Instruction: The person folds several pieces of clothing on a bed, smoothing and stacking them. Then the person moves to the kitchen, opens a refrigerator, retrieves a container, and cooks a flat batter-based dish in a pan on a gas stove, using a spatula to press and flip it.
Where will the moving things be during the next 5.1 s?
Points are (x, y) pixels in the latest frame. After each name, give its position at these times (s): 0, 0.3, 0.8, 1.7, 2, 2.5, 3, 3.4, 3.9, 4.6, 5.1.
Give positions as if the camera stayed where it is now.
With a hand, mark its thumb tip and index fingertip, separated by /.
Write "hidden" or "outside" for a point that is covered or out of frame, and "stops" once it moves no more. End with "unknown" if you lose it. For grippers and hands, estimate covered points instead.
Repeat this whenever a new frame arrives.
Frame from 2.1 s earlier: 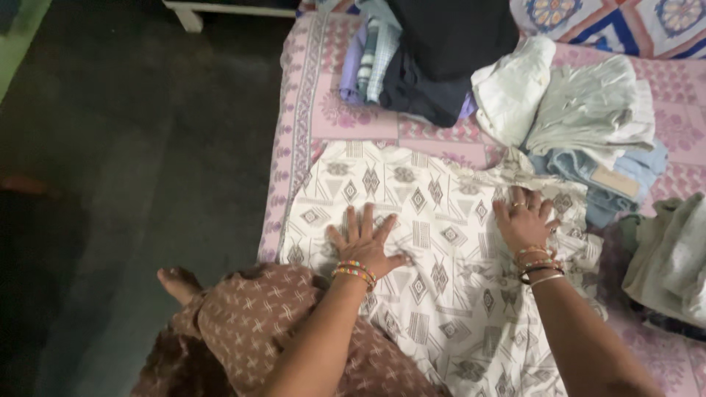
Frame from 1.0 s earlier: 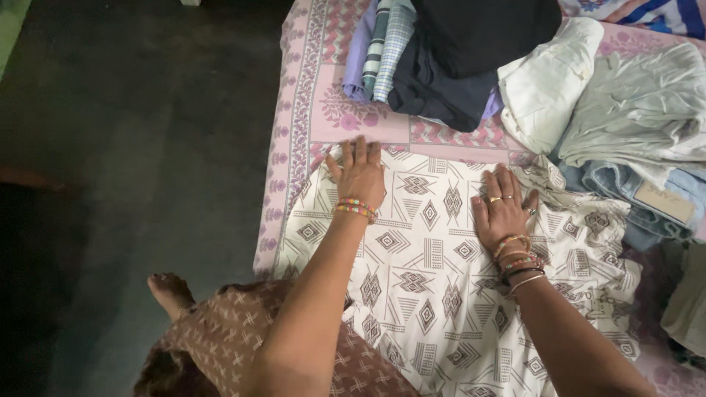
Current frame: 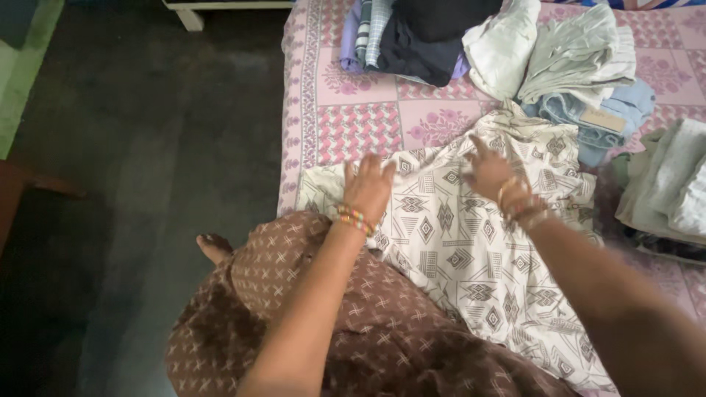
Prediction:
white garment with geometric print: (463, 226) (466, 220) (464, 204) (447, 193) (441, 195) (416, 177) (470, 109) (455, 152) (433, 188) (428, 191) (428, 191)
left hand: (386, 181)/(391, 170) (382, 246)/(385, 231) (379, 221)/(380, 214) (368, 196)/(375, 190) (343, 163)/(354, 154) (320, 132)/(333, 113) (306, 67)/(325, 60) (338, 183)/(346, 184) (352, 233)/(347, 228) (397, 235)/(367, 181) (413, 205)/(389, 167)
right hand: (465, 180)/(464, 158) (438, 297)/(442, 282) (468, 274)/(471, 273) (445, 171)/(439, 166) (458, 183)/(454, 172) (497, 199)/(493, 187) (629, 61)/(619, 47) (575, 211)/(575, 206) (508, 255)/(523, 252) (464, 208)/(480, 180) (474, 177)/(483, 151)

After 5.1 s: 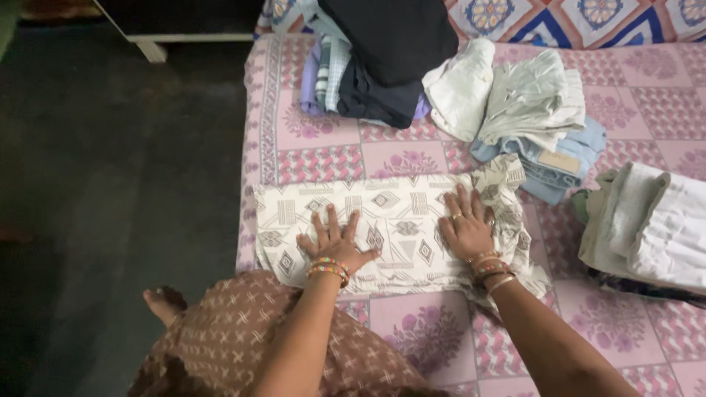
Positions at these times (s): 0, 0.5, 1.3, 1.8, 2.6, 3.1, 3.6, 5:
white garment with geometric print: (395, 232) (399, 233) (397, 231) (403, 227) (386, 225) (396, 220) (372, 224) (318, 230)
left hand: (379, 253)/(354, 213) (380, 253)/(354, 212) (381, 253)/(354, 212) (404, 301)/(407, 262) (383, 252)/(382, 228) (404, 264)/(398, 230) (373, 213)/(367, 203) (277, 204)/(311, 201)
right hand: (441, 217)/(448, 190) (504, 211)/(518, 200) (507, 285)/(541, 269) (516, 298)/(518, 287) (404, 242)/(405, 218) (446, 231)/(477, 212) (424, 230)/(419, 214) (318, 229)/(313, 213)

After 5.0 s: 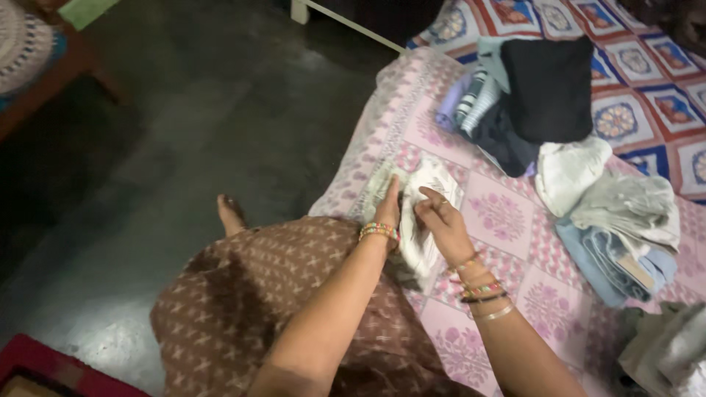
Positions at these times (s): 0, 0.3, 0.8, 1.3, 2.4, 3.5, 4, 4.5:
left hand: (396, 177)/(412, 190) (402, 192)/(392, 183) (387, 214)/(388, 213) (287, 144)/(285, 142) outside unknown
right hand: (425, 213)/(424, 198) (399, 216)/(396, 196) (387, 234)/(392, 205) (291, 168)/(289, 136) outside unknown

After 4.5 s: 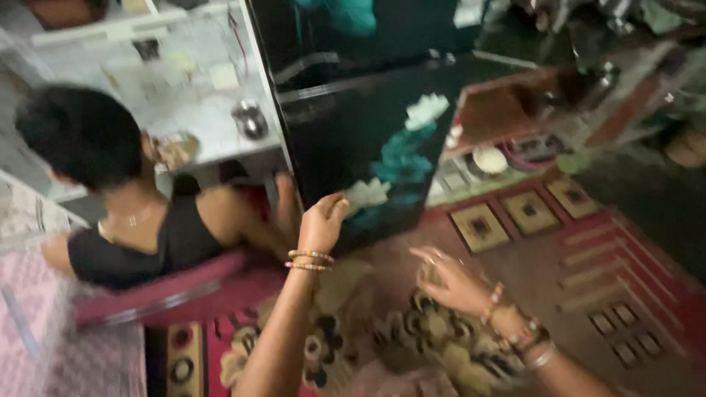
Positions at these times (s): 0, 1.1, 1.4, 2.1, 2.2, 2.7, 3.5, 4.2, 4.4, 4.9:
dark floral lower refrigerator door: (370, 160) (367, 159) (377, 161) (458, 184) (464, 188) (473, 192) stops
left hand: (345, 206)/(342, 199) (257, 86)/(268, 82) (288, 138)/(292, 137) (395, 159)/(397, 167) (402, 166)/(402, 174) (402, 181)/(399, 181) (359, 189)/(352, 192) (378, 179)/(372, 170) (385, 174)/(378, 164) (394, 165)/(384, 143)
right hand: (421, 286)/(412, 249) (364, 137)/(360, 114) (374, 126)/(374, 96) (452, 169)/(447, 143) (466, 175)/(460, 150) (405, 182)/(406, 156) (384, 148)/(369, 151) (402, 177)/(397, 179) (402, 180)/(398, 183) (394, 172)/(385, 171)

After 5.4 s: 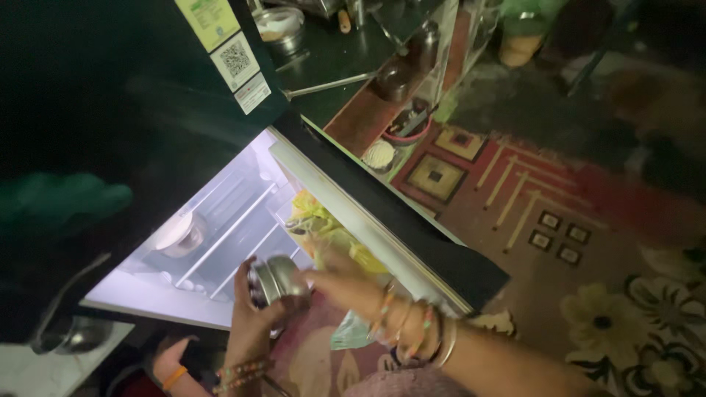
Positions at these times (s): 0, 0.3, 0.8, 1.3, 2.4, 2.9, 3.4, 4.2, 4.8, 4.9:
dark floral lower refrigerator door: (375, 232) (369, 250) (319, 257) (285, 234) hidden hidden hidden hidden hidden hidden
small lidded steel container: (278, 285) (355, 272) (321, 297) (428, 161) (367, 38) stops
perforated steel spatula: hidden hidden (384, 25) (384, 25) (384, 25) (388, 17) outside outside outside outside
left hand: (291, 301)/(257, 260) (367, 290)/(325, 227) (343, 328)/(285, 253) (447, 181)/(396, 134) (385, 42)/(354, 26) (391, 38)/(357, 27) (405, 4)/(387, 8) outside outside outside
right hand: (306, 268)/(303, 252) (384, 211)/(383, 199) (361, 250)/(341, 255) (471, 142)/(447, 154) (411, 57)/(403, 64) (397, 59)/(397, 65) (416, 42)/(410, 51) outside outside outside

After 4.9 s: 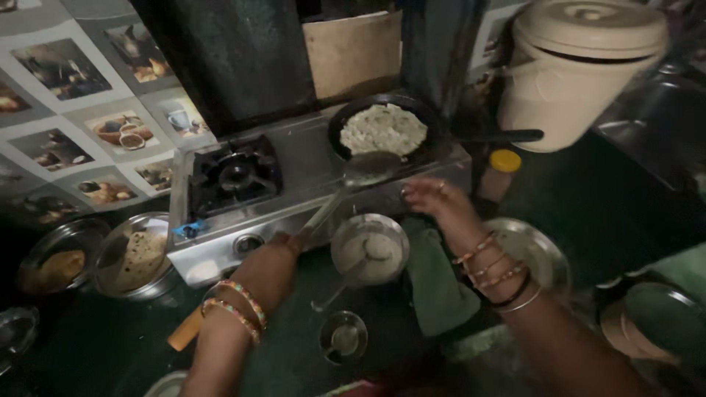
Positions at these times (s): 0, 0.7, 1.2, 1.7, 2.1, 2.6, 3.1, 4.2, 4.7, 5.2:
perforated steel spatula: (340, 196) (373, 168) (393, 160) (415, 152) (416, 148) (422, 142) (351, 159) (361, 145) (385, 141) (411, 133)
left hand: (282, 261)/(308, 227) (315, 240)/(329, 209) (339, 250)/(347, 209) (357, 243)/(365, 204) (364, 237)/(369, 199) (368, 232)/(377, 191) (294, 246)/(303, 216) (307, 218)/(319, 189) (334, 226)/(344, 194) (359, 227)/(365, 185)
right hand: (422, 186)/(412, 182) (418, 176)/(414, 175) (412, 193)/(414, 185) (411, 198)/(413, 191) (410, 198)/(417, 192) (413, 193)/(419, 187) (419, 135)/(420, 131) (437, 122)/(439, 115) (437, 122)/(438, 118) (452, 116)/(450, 117)

